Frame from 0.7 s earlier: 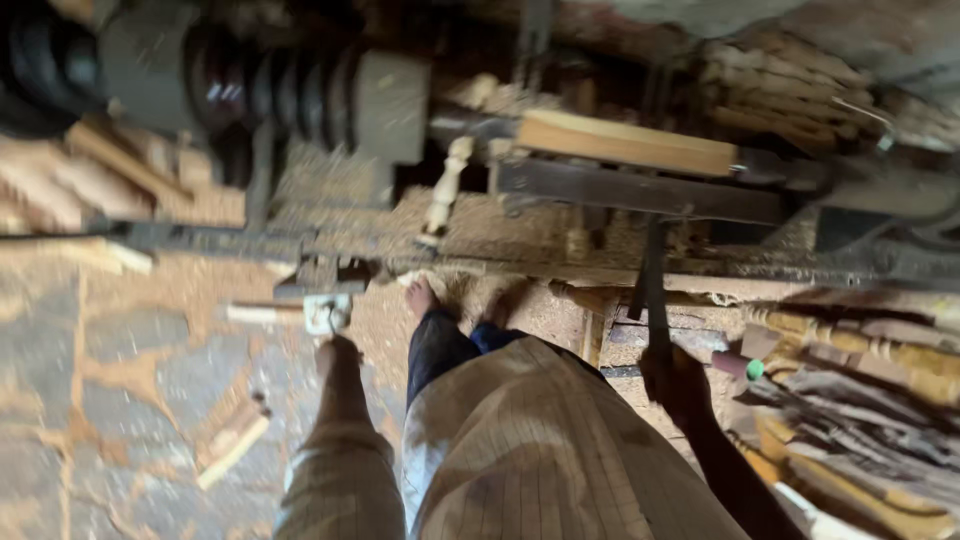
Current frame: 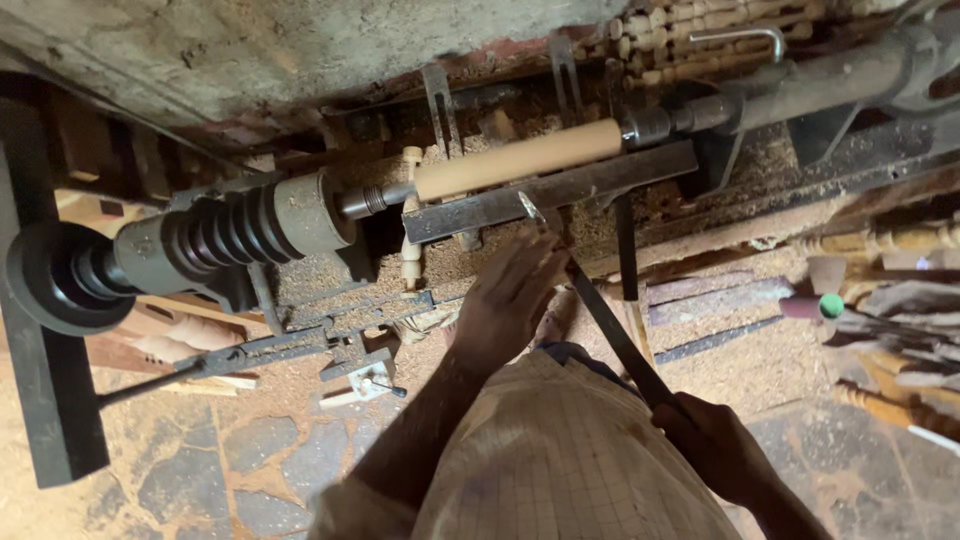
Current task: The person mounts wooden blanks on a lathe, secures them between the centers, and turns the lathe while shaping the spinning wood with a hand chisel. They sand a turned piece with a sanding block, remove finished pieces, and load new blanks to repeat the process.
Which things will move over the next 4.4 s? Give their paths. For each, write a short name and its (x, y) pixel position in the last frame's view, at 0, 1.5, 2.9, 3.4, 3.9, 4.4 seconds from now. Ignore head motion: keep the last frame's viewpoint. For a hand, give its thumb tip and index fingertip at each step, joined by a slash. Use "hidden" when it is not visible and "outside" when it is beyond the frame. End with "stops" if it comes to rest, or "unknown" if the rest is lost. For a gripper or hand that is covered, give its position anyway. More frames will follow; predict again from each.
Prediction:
long metal turning chisel: (607, 321) (560, 347) (568, 301) (561, 348) (573, 346) (586, 342)
left hand: (554, 288)/(557, 257) (512, 253)/(517, 233) (483, 243)/(484, 220) (510, 249)/(523, 233) (541, 239)/(559, 230) (562, 242)/(583, 227)
right hand: (665, 416)/(666, 427) (598, 461)/(623, 406) (647, 376)/(643, 331) (588, 456)/(617, 405) (580, 456)/(619, 413) (588, 449)/(627, 416)

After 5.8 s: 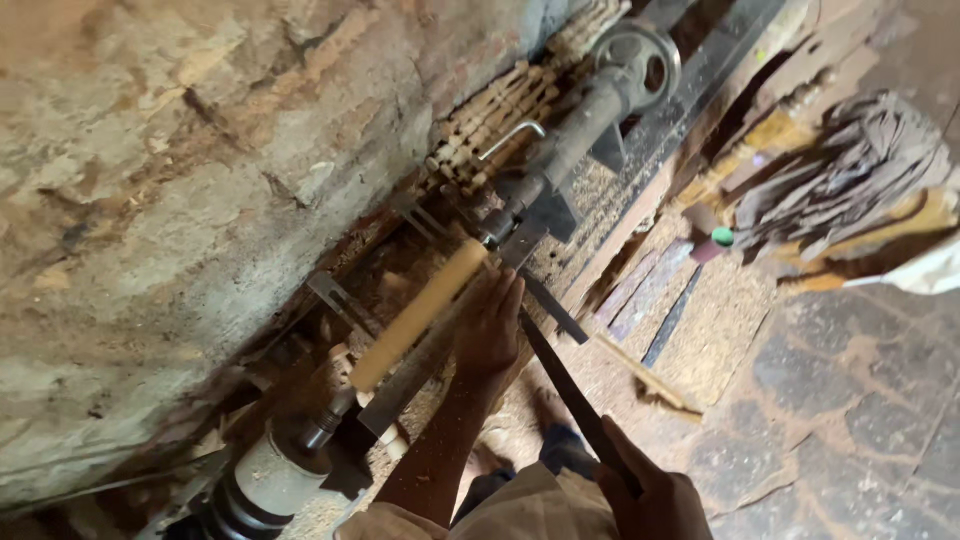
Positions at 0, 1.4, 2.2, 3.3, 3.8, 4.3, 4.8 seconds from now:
long metal turning chisel: (564, 382) (569, 383) (593, 369) (551, 392) (573, 403) (571, 420) (565, 415)
left hand: (509, 307)/(517, 277) (511, 309)/(519, 286) (521, 309)/(525, 295) (441, 377)/(444, 360) (484, 355)/(486, 336) (487, 360)/(497, 342) (453, 369)/(461, 355)
right hand: (599, 466)/(609, 410) (618, 480)/(627, 427) (663, 459)/(664, 397) (644, 433)/(613, 378) (660, 487)/(648, 418) (654, 520)/(649, 443) (669, 485)/(647, 420)

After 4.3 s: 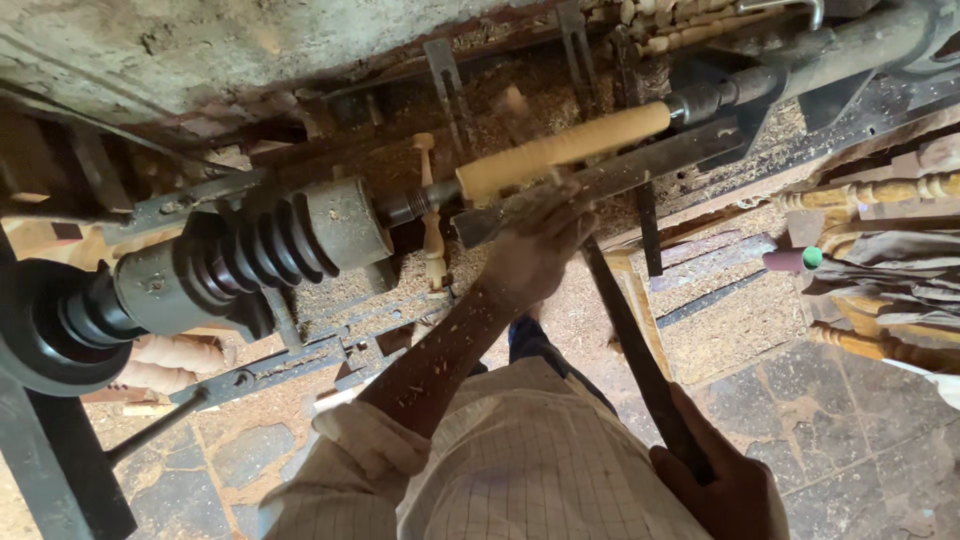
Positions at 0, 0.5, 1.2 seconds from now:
long metal turning chisel: (627, 333) (630, 326) (628, 277)
left hand: (577, 234)/(599, 223) (547, 222)/(565, 214) (519, 226)/(526, 206)
right hand: (652, 450)/(683, 390) (685, 433)/(692, 371) (713, 354)/(695, 299)

